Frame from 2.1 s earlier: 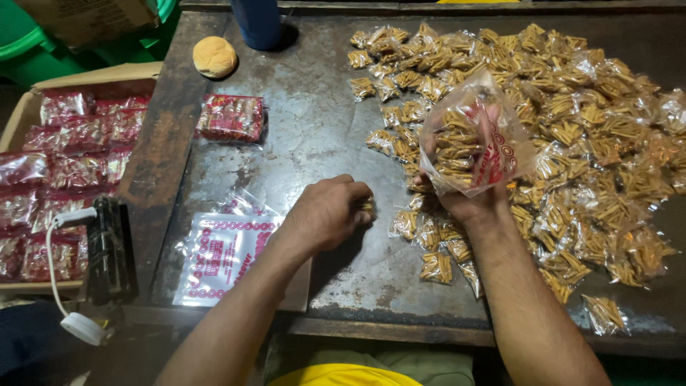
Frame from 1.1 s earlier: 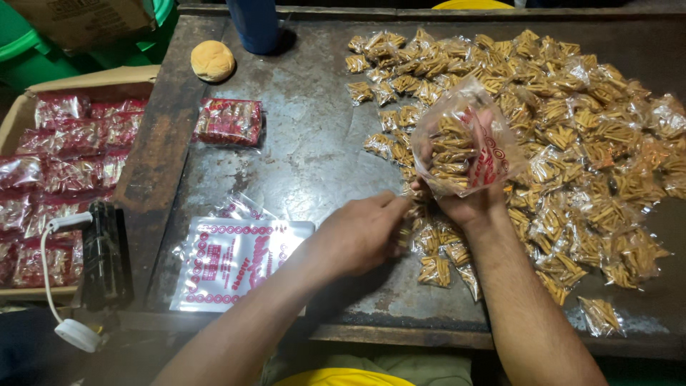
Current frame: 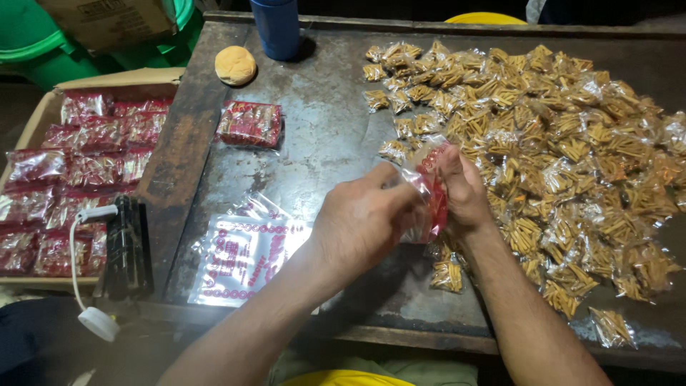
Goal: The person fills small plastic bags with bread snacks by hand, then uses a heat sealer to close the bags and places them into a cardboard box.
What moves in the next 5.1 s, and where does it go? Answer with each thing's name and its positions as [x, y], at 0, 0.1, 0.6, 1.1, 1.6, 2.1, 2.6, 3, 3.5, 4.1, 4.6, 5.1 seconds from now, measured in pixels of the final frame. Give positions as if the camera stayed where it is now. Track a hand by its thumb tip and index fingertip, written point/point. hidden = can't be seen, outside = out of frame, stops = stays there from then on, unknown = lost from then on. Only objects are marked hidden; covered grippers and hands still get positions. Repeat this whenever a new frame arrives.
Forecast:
clear snack bag with red print: [427, 195] [427, 196] [426, 201] [484, 168] [526, 131] [495, 139] [476, 146] [474, 147] [471, 146] [477, 144] [464, 149] [460, 150]
small clear packet of bread sticks: [394, 151] [394, 151] [394, 151] [394, 151] [394, 151] [394, 168] [380, 164] [389, 157] [402, 150] [398, 162] hidden hidden
small clear packet of bread sticks: hidden hidden hidden hidden hidden [378, 202] [359, 220] [359, 220] [359, 220] [359, 220] [359, 220] hidden
small clear packet of bread sticks: hidden hidden hidden hidden [422, 161] [422, 161] [422, 161] [408, 157] [409, 153] [400, 171] hidden hidden
left hand: [414, 216]/[415, 204] [413, 225]/[412, 213] [409, 226]/[416, 220] [397, 122]/[403, 120] [401, 158]/[391, 153] [396, 175]/[397, 167] [395, 172]/[372, 163] [395, 162]/[389, 161] [413, 159]/[392, 160] [398, 180]/[407, 148] [391, 225]/[415, 196] [400, 222]/[407, 210]
right hand: [453, 156]/[424, 170] [453, 152]/[425, 175] [466, 157]/[413, 172] [515, 147]/[487, 153] [558, 131]/[522, 104] [536, 132]/[502, 102] [528, 132]/[467, 130] [536, 127]/[467, 128] [536, 126]/[466, 126] [543, 117]/[473, 119] [525, 129]/[461, 130] [521, 130]/[460, 133]

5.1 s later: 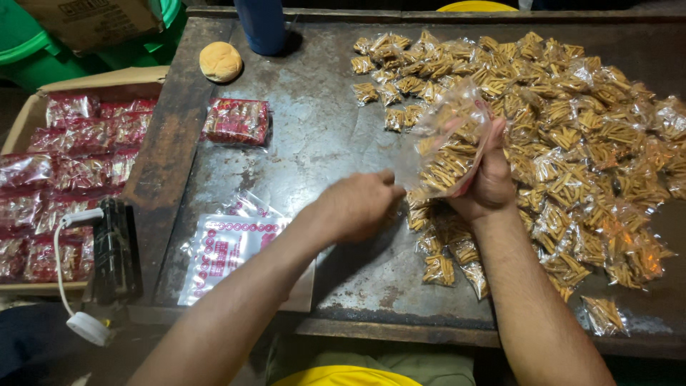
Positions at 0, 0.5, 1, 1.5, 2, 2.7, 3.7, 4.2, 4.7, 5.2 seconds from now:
clear snack bag with red print: [448, 145] [441, 158] [428, 176] [423, 178] [425, 177] [430, 179] [417, 196] [361, 200] [351, 271] [339, 300]
left hand: [391, 219]/[398, 207] [377, 213]/[383, 186] [414, 209]/[415, 157] [410, 181]/[413, 140] [406, 194]/[397, 150] [428, 188]/[419, 160] [401, 195]/[407, 193] [347, 243]/[317, 184] [337, 247]/[335, 247] [323, 299]/[327, 293]
right hand: [509, 123]/[448, 127] [495, 131]/[436, 139] [469, 145]/[404, 144] [463, 154]/[393, 158] [468, 153]/[412, 157] [469, 151]/[400, 159] [435, 191]/[403, 162] [387, 218]/[385, 158] [362, 294]/[351, 228] [355, 286]/[348, 278]

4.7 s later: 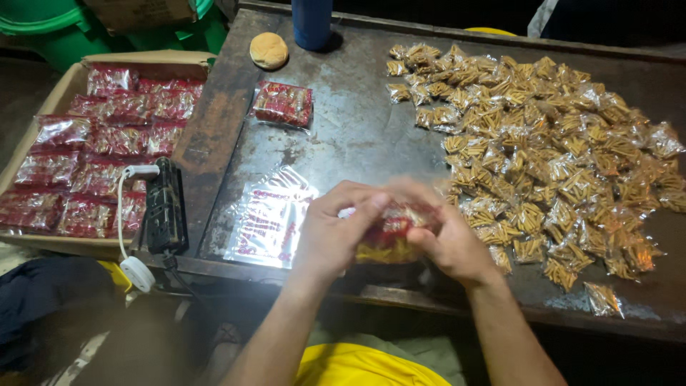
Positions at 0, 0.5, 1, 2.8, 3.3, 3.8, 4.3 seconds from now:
clear snack bag with red print: [394, 227] [375, 258] [386, 266] [405, 224] [335, 178] [392, 206] [153, 344]
left hand: [388, 202]/[383, 204] [367, 251]/[368, 248] [375, 263]/[374, 264] [241, 352]/[229, 352] [204, 312]/[192, 317] [187, 321]/[186, 340] [26, 367]/outside
right hand: [405, 246]/[390, 196] [388, 250]/[380, 243] [391, 276]/[381, 256] [456, 190]/[427, 189] [364, 147]/[357, 160] [406, 183]/[406, 187] [160, 334]/[165, 333]

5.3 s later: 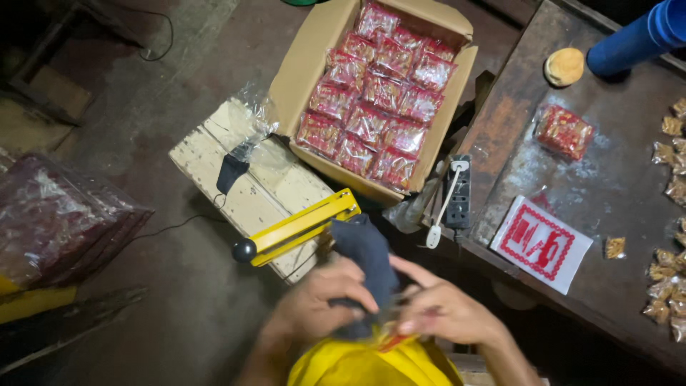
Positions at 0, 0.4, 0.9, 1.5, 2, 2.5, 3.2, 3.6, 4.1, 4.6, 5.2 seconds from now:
clear snack bag with red print: [394, 335] [508, 377] outside outside [377, 377] [291, 269] [269, 258] [245, 317] [246, 353] [253, 356] [246, 370]
dark navy cloth: [362, 268] [449, 321] [448, 381] outside stops
yellow heat sealer: [300, 227] [300, 227] [300, 227] [300, 227] [298, 230] [298, 226] [282, 212] stops
left hand: [369, 320]/[375, 314] [397, 318]/[398, 304] unknown
right hand: [403, 336]/[405, 339] [512, 362]/[518, 376] unknown

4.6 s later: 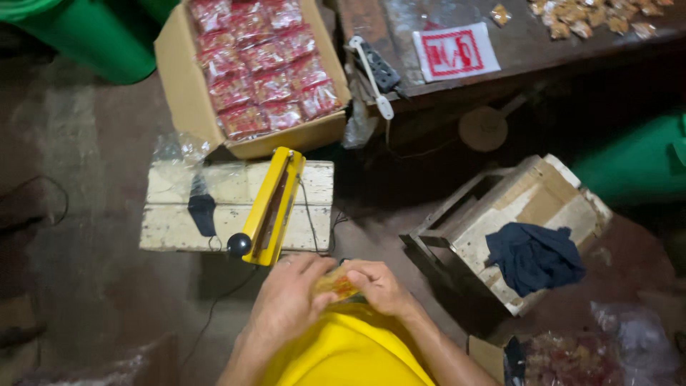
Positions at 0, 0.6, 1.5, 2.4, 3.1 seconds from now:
clear snack bag with red print: [338, 284] [343, 300] [226, 305] [246, 305] [254, 299]
left hand: [334, 300]/[335, 269] [336, 306]/[322, 299] [227, 305]/[220, 308] [241, 305]/[231, 314] [256, 303]/[244, 303]
right hand: [352, 279]/[338, 286] [339, 321]/[334, 297] [233, 307]/[226, 301] [238, 300]/[237, 302] [242, 298]/[252, 296]

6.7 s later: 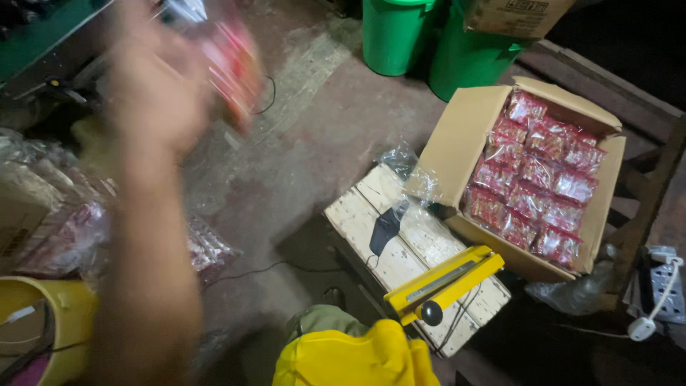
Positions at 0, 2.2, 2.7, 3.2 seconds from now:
clear snack bag with red print: [227, 64] [375, 290] [427, 299] [476, 373]
left hand: [216, 65]/[166, 7] [365, 297]/[375, 292] [419, 323]/[431, 313] [470, 377]/[476, 369]

